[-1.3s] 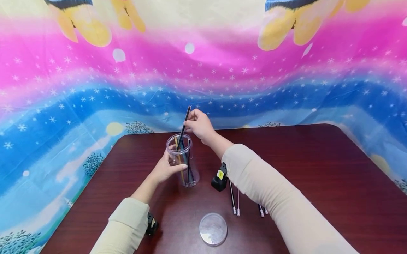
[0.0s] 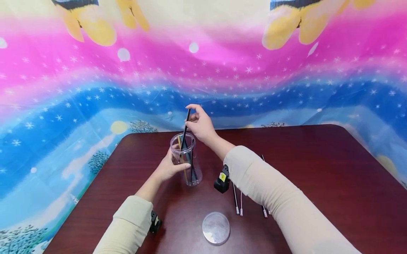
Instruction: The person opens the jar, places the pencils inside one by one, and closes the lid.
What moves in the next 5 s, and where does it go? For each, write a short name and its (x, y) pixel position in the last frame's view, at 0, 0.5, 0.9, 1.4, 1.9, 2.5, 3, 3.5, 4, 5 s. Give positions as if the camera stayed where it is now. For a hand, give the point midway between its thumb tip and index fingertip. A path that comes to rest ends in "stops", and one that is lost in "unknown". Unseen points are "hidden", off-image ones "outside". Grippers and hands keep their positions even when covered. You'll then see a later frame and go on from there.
dark gray pencil with white eraser: (184, 135) (184, 150) (189, 156) (190, 157) (191, 157) (190, 158) hidden hidden hidden hidden
right hand: (187, 115) (179, 127) (182, 130) (186, 132) (188, 132) (189, 130) (197, 129) (216, 132) (236, 140) (271, 163)

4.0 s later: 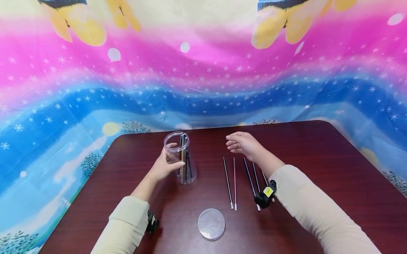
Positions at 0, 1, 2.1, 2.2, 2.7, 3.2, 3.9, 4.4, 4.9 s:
black striped pencil with white eraser: (264, 177) (264, 177) (266, 175) (266, 175) (264, 170) (250, 163) (233, 147) (216, 125) (202, 112)
right hand: (229, 138) (263, 159) (264, 165) (264, 166) (262, 159) (249, 150) (237, 134) (224, 113) (212, 101)

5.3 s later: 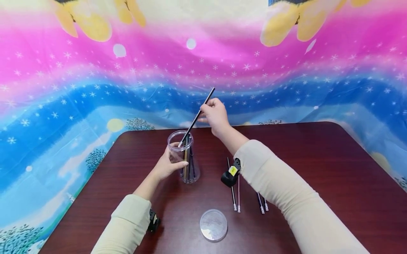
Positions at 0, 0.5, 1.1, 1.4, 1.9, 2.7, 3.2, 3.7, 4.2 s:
black striped pencil with white eraser: (196, 117) (188, 125) (184, 142) (185, 145) (181, 154) stops
right hand: (205, 106) (193, 117) (189, 122) (188, 124) (190, 126) (199, 131) (212, 137) (228, 143) (243, 151)

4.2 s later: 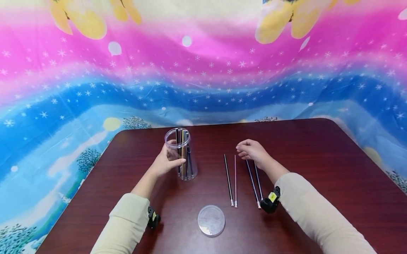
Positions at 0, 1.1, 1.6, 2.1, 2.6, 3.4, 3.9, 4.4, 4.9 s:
blue pencil with white eraser: (259, 181) (259, 181) (259, 179) (261, 178) (251, 171) (231, 151) (217, 127) (198, 112) (185, 113)
right hand: (240, 147) (259, 162) (258, 166) (260, 164) (250, 155) (239, 133) (229, 110) (212, 95) (196, 99)

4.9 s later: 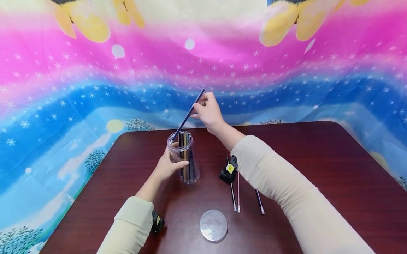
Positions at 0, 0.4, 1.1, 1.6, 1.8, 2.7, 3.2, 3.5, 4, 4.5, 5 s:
blue pencil with white eraser: (188, 116) (186, 118) (183, 133) (185, 148) (186, 153) (185, 158) (187, 156) hidden hidden hidden hidden
right hand: (199, 101) (194, 103) (185, 117) (184, 127) (186, 131) (177, 138) (182, 134) (192, 133) (216, 142) (237, 152) (251, 162)

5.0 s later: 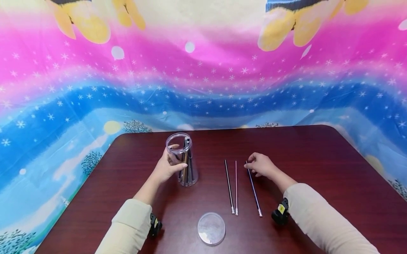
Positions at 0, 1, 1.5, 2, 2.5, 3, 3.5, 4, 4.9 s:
dark blue striped pencil with white eraser: (254, 188) (253, 189) (254, 187) (247, 180) (235, 168) (221, 144) (207, 123) (194, 114) (185, 136)
right hand: (249, 164) (250, 173) (252, 171) (247, 162) (241, 148) (230, 124) (220, 104) (204, 97) (187, 119)

